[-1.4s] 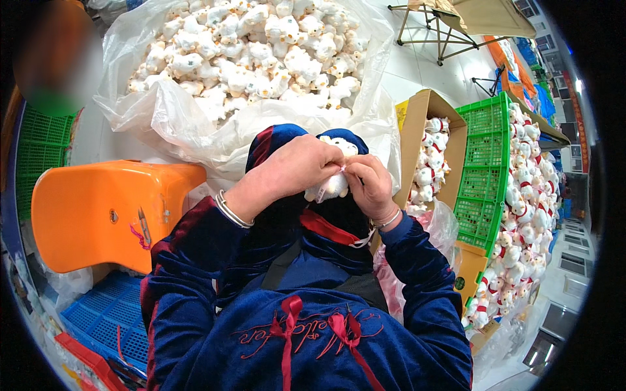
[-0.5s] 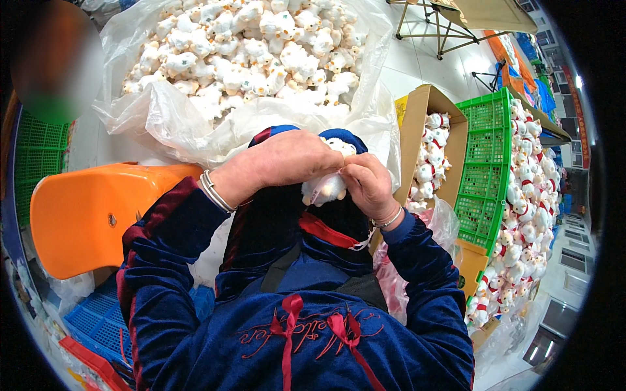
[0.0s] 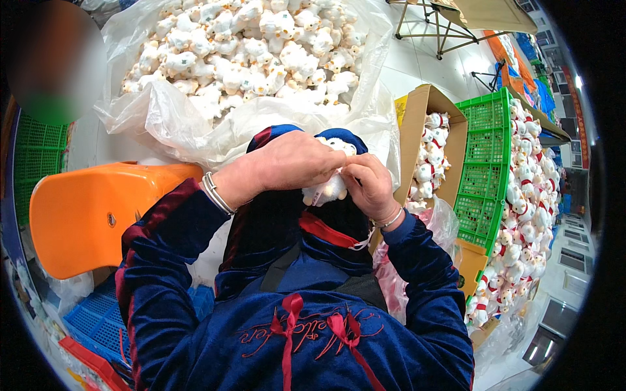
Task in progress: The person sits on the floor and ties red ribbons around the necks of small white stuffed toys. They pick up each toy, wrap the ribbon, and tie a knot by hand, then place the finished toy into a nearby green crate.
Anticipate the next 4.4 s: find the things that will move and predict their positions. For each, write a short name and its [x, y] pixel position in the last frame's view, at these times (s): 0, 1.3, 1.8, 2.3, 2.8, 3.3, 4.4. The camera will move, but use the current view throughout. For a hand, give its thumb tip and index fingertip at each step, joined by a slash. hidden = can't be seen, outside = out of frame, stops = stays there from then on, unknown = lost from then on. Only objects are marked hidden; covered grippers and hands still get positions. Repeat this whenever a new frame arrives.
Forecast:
white plush toy: [330, 179] [329, 181] [330, 177] [330, 178] [331, 179] [330, 178] [334, 161]

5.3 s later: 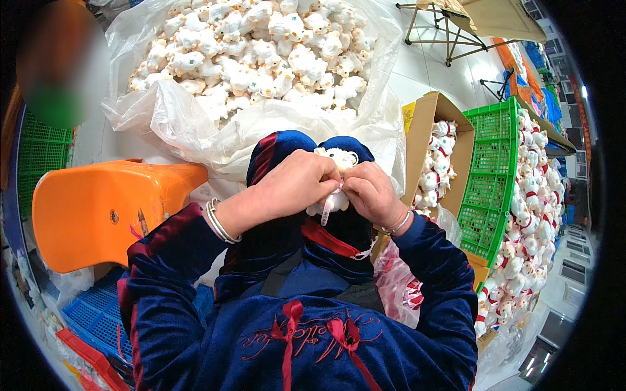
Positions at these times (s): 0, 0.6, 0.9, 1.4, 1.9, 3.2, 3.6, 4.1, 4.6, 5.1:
red cape with pink ribbon: [338, 187] [338, 186] [336, 182] [337, 183] [337, 180] [338, 184] [337, 181] [339, 176] [339, 174] [346, 175]
left hand: [336, 185]/[333, 186] [333, 186]/[330, 188] [332, 183]/[333, 187] [333, 185]/[332, 186] [330, 183]/[329, 184] [332, 183]/[328, 179] [332, 182]/[328, 180] [328, 177]/[323, 176] [333, 175]/[321, 176] [336, 172]/[326, 172]
right hand: [344, 191]/[345, 184] [342, 191]/[344, 183] [341, 190]/[344, 183] [342, 190]/[344, 183] [342, 189]/[344, 183] [341, 190]/[343, 183] [341, 188]/[342, 181] [346, 186]/[350, 181] [345, 182]/[351, 174] [361, 175]/[363, 176]

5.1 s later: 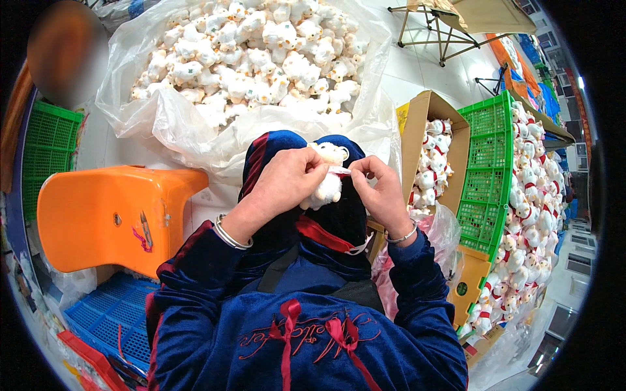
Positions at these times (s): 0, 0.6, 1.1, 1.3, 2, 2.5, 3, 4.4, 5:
right hand: [352, 171]/[354, 172] [351, 182]/[343, 202] [344, 158]/[339, 174] [347, 158]/[341, 166] [355, 166]/[346, 171] [340, 168]/[340, 171] [342, 169]/[339, 173] [341, 163]/[334, 172] [337, 170]/[343, 171]

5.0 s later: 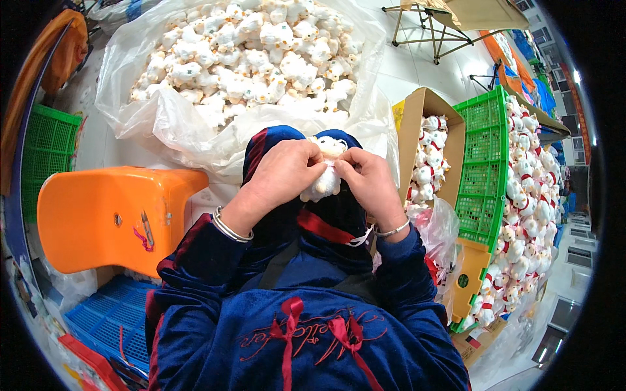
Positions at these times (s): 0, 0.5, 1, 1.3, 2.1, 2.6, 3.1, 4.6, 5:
red cape with pink ribbon: [329, 162] [328, 166] [325, 166] [327, 168] [326, 171] [319, 169] [316, 169] [328, 164] [336, 154]
left hand: [323, 165]/[313, 164] [318, 161]/[314, 166] [319, 155]/[318, 167] [325, 155]/[320, 168] [321, 163]/[319, 170] [310, 161]/[304, 169] [316, 169]/[301, 163] [310, 198]/[310, 171] [324, 197]/[318, 160]
right hand: [337, 164]/[343, 164] [337, 158]/[334, 168] [334, 161]/[335, 169] [335, 164]/[336, 171] [336, 168]/[334, 174] [337, 163]/[330, 172] [330, 169]/[329, 176] [328, 198]/[342, 166] [339, 192]/[353, 157]

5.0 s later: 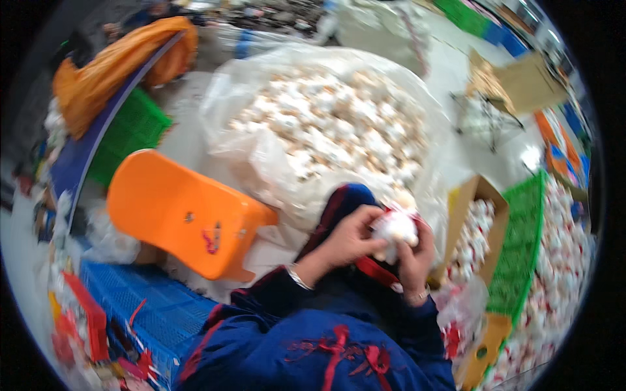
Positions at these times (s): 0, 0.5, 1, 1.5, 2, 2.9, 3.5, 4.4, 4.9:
white plush toy: [396, 225] [392, 213] [390, 212] [391, 214] [389, 221] [492, 216] hidden hidden hidden
red cape with pink ribbon: [399, 212] [391, 199] [388, 198] [390, 201] [389, 208] [498, 208] hidden hidden hidden
red cape with pink ribbon: [377, 271] [377, 271] [377, 271] [377, 271] [377, 271] [377, 271] [385, 271] [378, 239] [395, 239]
left hand: [384, 242]/[385, 214] [387, 228]/[382, 206] [383, 226]/[380, 207] [381, 233]/[381, 212] [378, 237]/[377, 212] [366, 231]/[369, 206] [362, 271]/[364, 263] [372, 237]/[373, 242] [378, 255]/[376, 260]
right hand: [396, 241]/[411, 217] [400, 226]/[407, 205] [391, 232]/[404, 204] [390, 236]/[401, 207] [387, 244]/[398, 214] [479, 243]/[505, 234] [414, 266]/[415, 263] [380, 235]/[379, 230] [394, 238]/[389, 237]

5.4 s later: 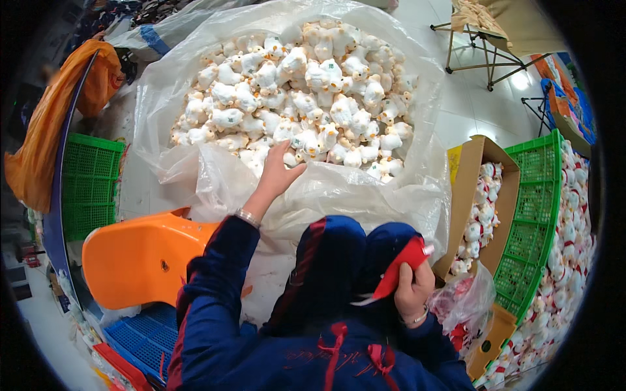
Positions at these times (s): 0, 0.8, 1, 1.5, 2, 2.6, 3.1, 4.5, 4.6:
red cape with pink ribbon: [403, 266] [417, 266] [415, 266] [420, 242] [407, 265] [412, 269] [410, 271] [351, 292] [346, 290]
white plush toy: [289, 156] [291, 155] [294, 172] [351, 271] [358, 321] stops
white plush toy: [313, 143] [313, 143] [313, 143] [313, 143] [313, 143] [313, 143] [325, 137] [336, 310] [336, 310]
left hand: [303, 168]/[288, 141] [296, 159]/[285, 142] [298, 179]/[285, 165] [335, 290]/[372, 243] [328, 226]/[346, 222] [340, 201]/[332, 195] [334, 135]/[321, 134] [330, 275]/[335, 249] [302, 196]/[302, 184]
right hand: [403, 265]/[401, 258] [419, 269]/[415, 269] [414, 269]/[411, 270] [427, 239]/[416, 235] [409, 266]/[399, 266] [413, 273]/[402, 279] [410, 280]/[400, 282] [358, 297]/[352, 290] [353, 300]/[349, 293]

